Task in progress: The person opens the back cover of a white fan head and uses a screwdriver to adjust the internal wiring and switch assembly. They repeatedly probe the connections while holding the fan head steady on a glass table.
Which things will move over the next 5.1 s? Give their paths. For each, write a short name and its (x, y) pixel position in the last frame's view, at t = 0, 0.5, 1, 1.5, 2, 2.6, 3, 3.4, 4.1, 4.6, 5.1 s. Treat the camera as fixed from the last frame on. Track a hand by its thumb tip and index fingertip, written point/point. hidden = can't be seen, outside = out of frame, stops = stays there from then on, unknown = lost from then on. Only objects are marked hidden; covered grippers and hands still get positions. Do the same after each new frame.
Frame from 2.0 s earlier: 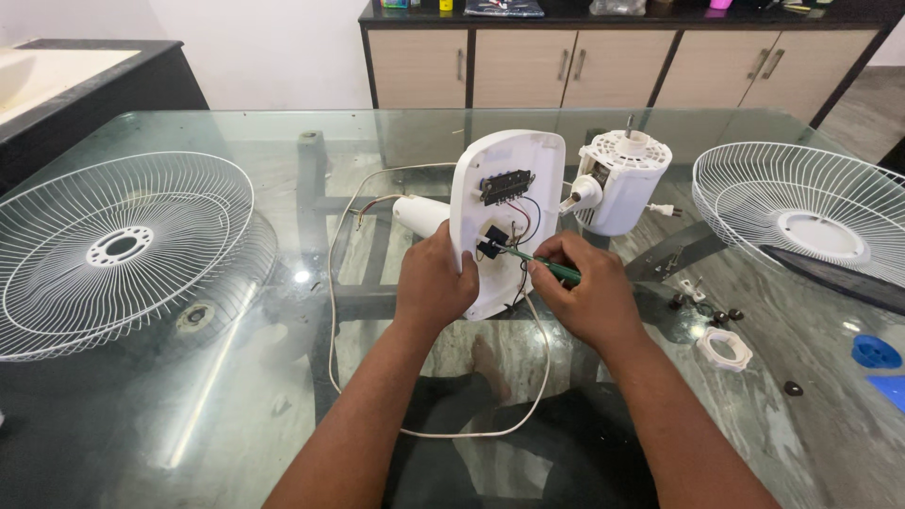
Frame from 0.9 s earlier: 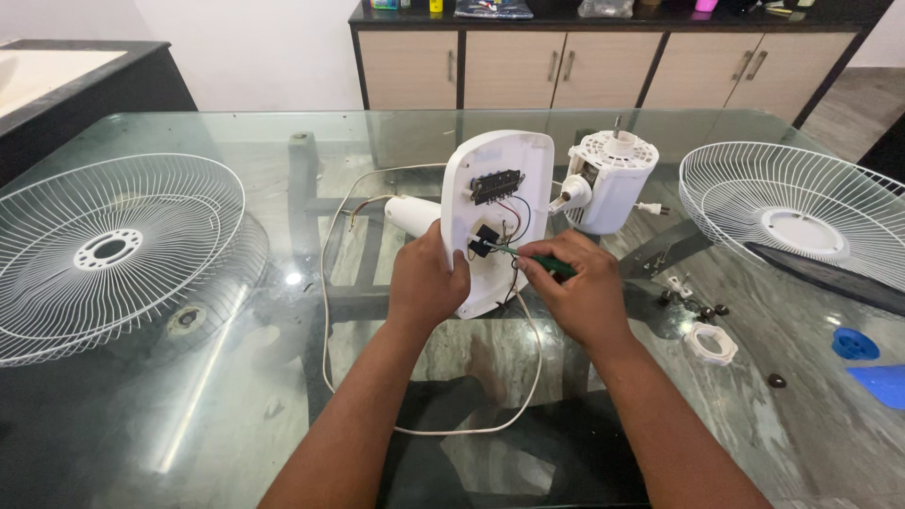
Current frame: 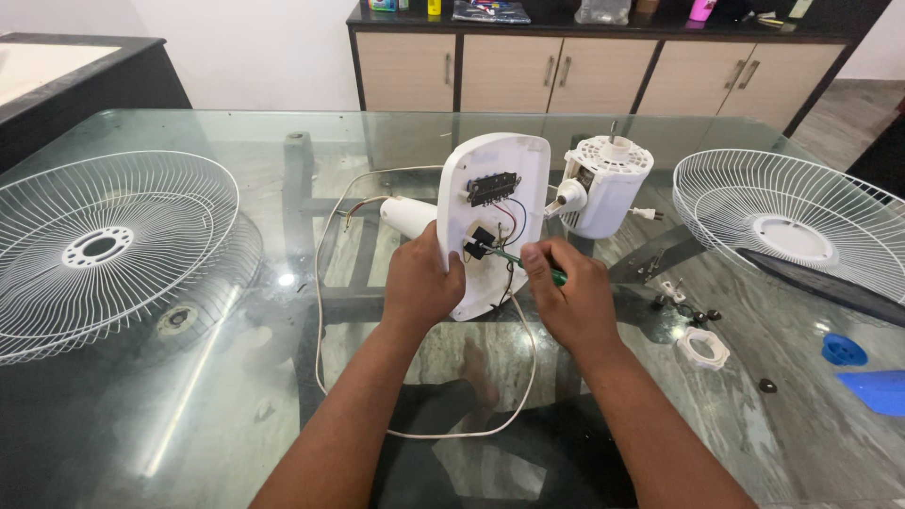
right hand: (522, 249)/(531, 266) (515, 269)/(522, 261) (519, 270)/(524, 260) (520, 260)/(526, 258) (517, 262)/(524, 256) (516, 264)/(524, 256) (522, 256)/(532, 259) (515, 265)/(522, 258) (518, 256)/(521, 257) stops

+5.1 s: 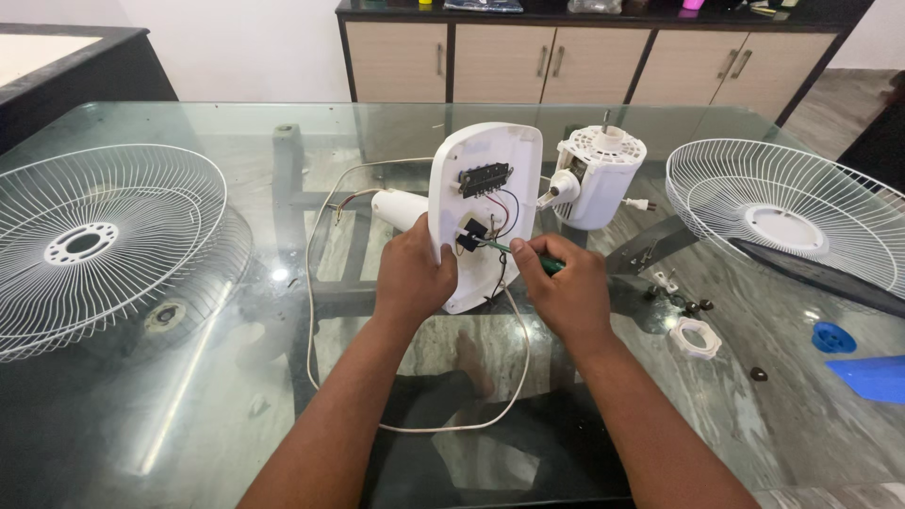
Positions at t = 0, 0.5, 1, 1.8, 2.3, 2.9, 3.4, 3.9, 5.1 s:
white fan base with switch and wiring: (484, 215) (482, 213) (482, 212) (481, 212) (481, 212) (482, 211) (482, 214) (499, 220) (516, 227)
green-handled screwdriver: (522, 253) (520, 253) (521, 255) (515, 255) (514, 255) (514, 255) (506, 257) (533, 246) (524, 233)
left hand: (447, 246)/(445, 225) (446, 246)/(443, 222) (445, 245)/(442, 222) (444, 246)/(442, 224) (456, 241)/(444, 224) (458, 237)/(447, 223) (451, 241)/(447, 231) (459, 244)/(456, 232) (470, 254)/(468, 236)
right hand: (516, 243)/(522, 257) (518, 247)/(521, 268) (510, 257)/(522, 256) (503, 257)/(511, 248) (504, 254)/(509, 250) (511, 250)/(516, 251) (507, 265)/(504, 254) (519, 241)/(519, 223) (500, 259)/(502, 249)

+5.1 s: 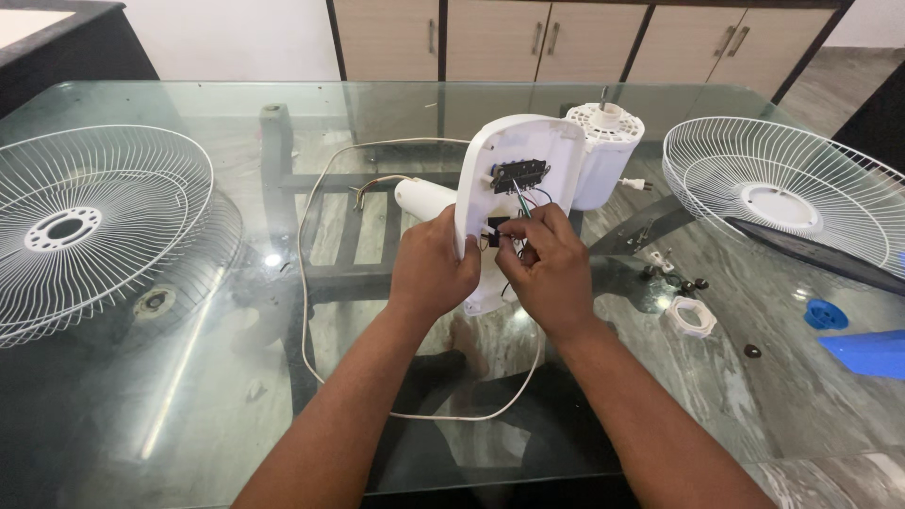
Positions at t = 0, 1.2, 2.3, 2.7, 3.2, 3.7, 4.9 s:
white fan base with switch and wiring: (518, 211) (512, 210) (511, 208) (512, 208) (510, 208) (505, 211) (498, 210)
green-handled screwdriver: (526, 216) (560, 222) (535, 244) (536, 247) (535, 246) (542, 246) (726, 252)
right hand: (502, 243)/(504, 233) (538, 243)/(536, 237) (517, 280)/(519, 275) (517, 280)/(521, 277) (519, 289)/(522, 281) (526, 289)/(531, 289) (694, 249)/(700, 245)

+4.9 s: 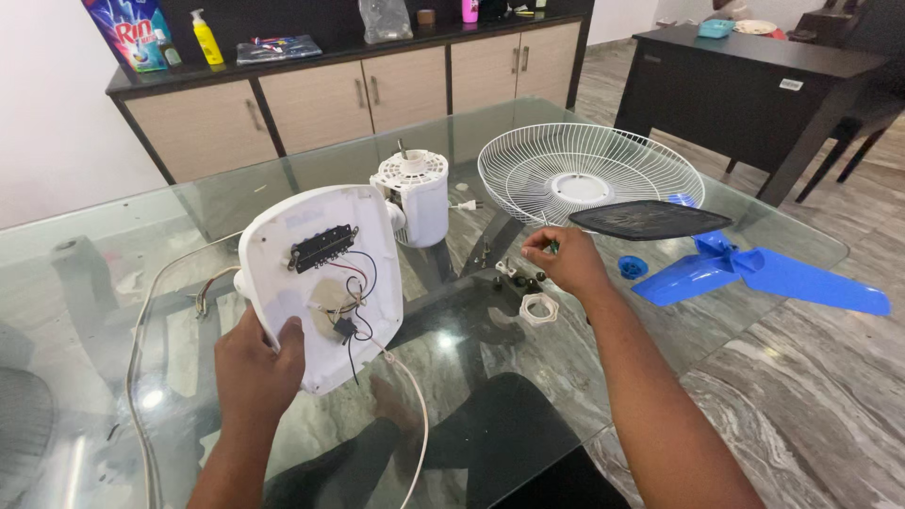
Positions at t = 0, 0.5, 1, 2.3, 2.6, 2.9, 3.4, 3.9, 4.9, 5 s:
green-handled screwdriver: (549, 246) (546, 248) (545, 254) (421, 317) (420, 312) (437, 293) (423, 313) (421, 310) (435, 342) (431, 333)
right hand: (524, 252)/(528, 247) (527, 261)/(527, 255) (529, 267)/(528, 260) (418, 347)/(408, 331) (421, 343)/(411, 328) (424, 333)/(419, 319) (425, 353)/(418, 342) (423, 358)/(396, 318) (425, 365)/(411, 333) (427, 353)/(409, 323)

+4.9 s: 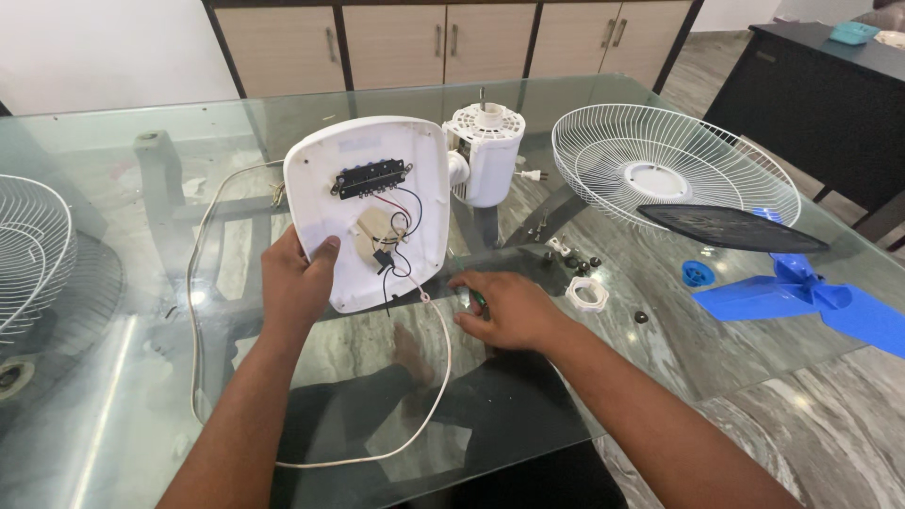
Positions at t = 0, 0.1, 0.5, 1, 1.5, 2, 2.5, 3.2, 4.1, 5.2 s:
green-handled screwdriver: (475, 297) (473, 287) (467, 279) (489, 268) (502, 262) (487, 269) (499, 261) (517, 252) (492, 258) (490, 250)
right hand: (461, 317)/(453, 284) (466, 305)/(453, 273) (454, 283)/(455, 267) (467, 265)/(473, 263) (476, 256)/(480, 263) (466, 266)/(473, 269) (477, 258)/(491, 277) (497, 241)/(495, 259) (476, 256)/(481, 253) (503, 236)/(483, 244)

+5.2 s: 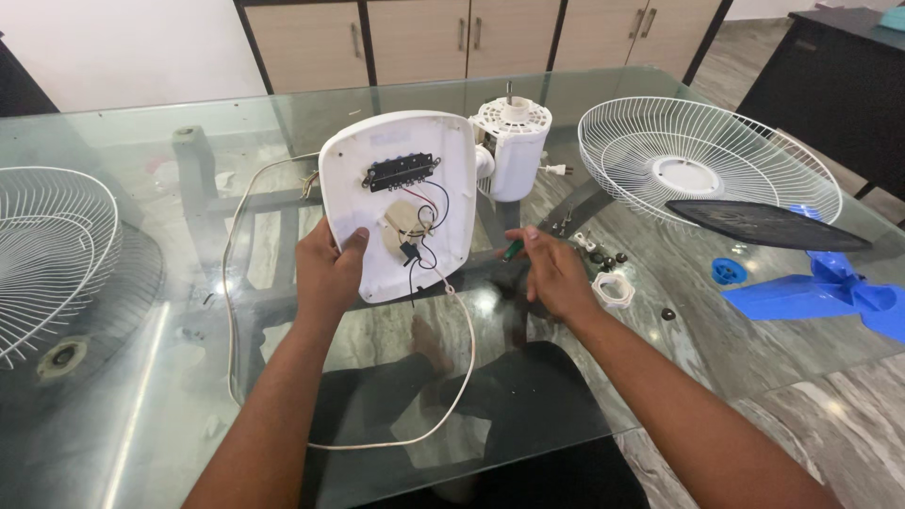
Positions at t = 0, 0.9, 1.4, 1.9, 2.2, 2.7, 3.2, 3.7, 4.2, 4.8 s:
green-handled screwdriver: (516, 246) (516, 254) (507, 234) (502, 247) (502, 232) (499, 238) (508, 243) (508, 276) (521, 268) (530, 252)
left hand: (361, 232)/(362, 222) (337, 262)/(325, 236) (339, 253)/(300, 205) (341, 263)/(320, 241) (347, 246)/(280, 192) (337, 248)/(315, 222) (344, 257)/(328, 229) (270, 189)/(211, 167) (321, 219)/(293, 181) (328, 213)/(263, 163)
right hand: (530, 231)/(508, 239) (519, 240)/(507, 256) (516, 239)/(507, 248) (508, 246)/(505, 261) (511, 250)/(504, 256) (505, 254)/(506, 254) (497, 258)/(503, 247) (487, 279)/(503, 270) (501, 270)/(507, 262) (515, 240)/(515, 242)

